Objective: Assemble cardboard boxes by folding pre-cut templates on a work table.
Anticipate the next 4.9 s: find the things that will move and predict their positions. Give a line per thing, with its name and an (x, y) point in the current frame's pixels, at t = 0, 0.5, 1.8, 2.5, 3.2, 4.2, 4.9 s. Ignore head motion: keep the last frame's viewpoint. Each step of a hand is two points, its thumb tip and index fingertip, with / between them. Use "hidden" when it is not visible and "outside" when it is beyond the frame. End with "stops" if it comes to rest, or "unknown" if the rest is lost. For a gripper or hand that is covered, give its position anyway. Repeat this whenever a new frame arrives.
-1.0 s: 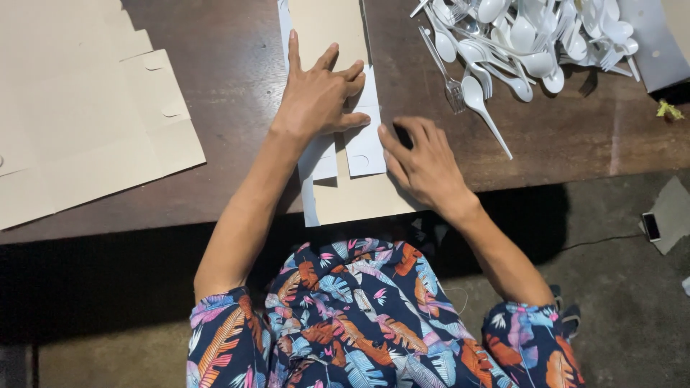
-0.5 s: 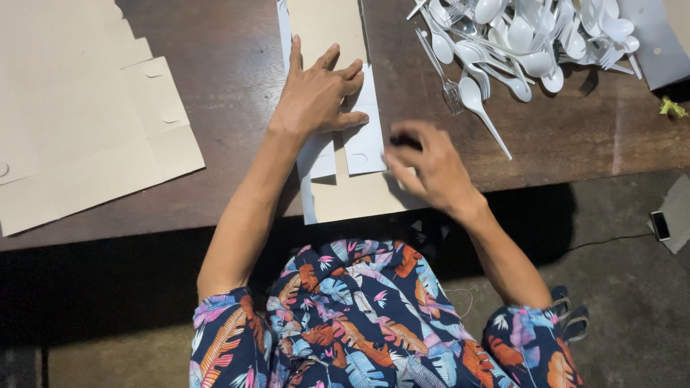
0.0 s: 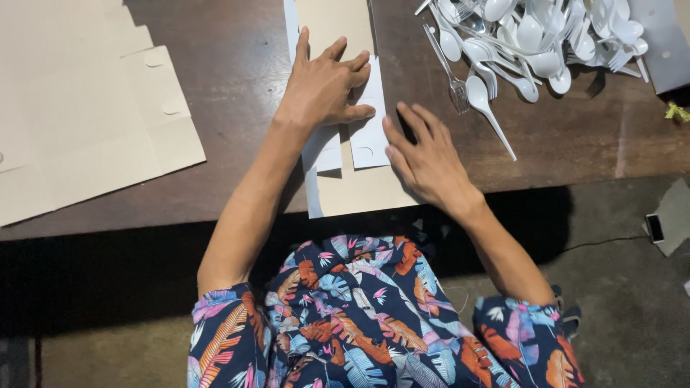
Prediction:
beige and white cardboard box template: (342, 94) (343, 87) (343, 104) (326, 88) (327, 85) (327, 87) (326, 96)
left hand: (373, 112)/(366, 66) (375, 105)/(365, 73) (361, 157)/(371, 132) (360, 157)/(362, 120) (358, 157)/(362, 119) (361, 158)/(362, 121) (347, 143)/(356, 113)
right hand: (389, 151)/(384, 118) (395, 190)/(398, 154) (371, 187)/(367, 170) (363, 194)/(371, 151) (361, 115)/(379, 79) (360, 136)/(372, 86) (378, 193)/(382, 127)

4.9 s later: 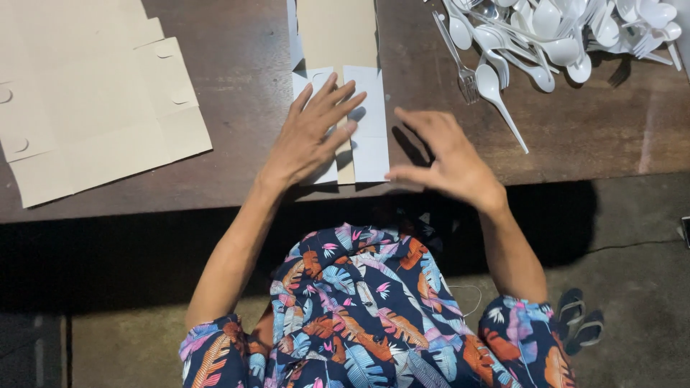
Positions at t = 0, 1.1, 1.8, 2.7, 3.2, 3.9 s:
beige and white cardboard box template: (340, 80) (332, 73) (332, 58) (337, 47) stops
left hand: (359, 127)/(370, 98) (260, 108)/(250, 94) (394, 114)/(387, 98) (394, 89)/(381, 112) (392, 89)/(380, 111) (398, 86)/(382, 112)
right hand: (391, 180)/(396, 112) (391, 104)/(396, 77) (391, 106)/(401, 73) (392, 106)/(400, 75) (392, 106)/(402, 74) (388, 101)/(406, 74)

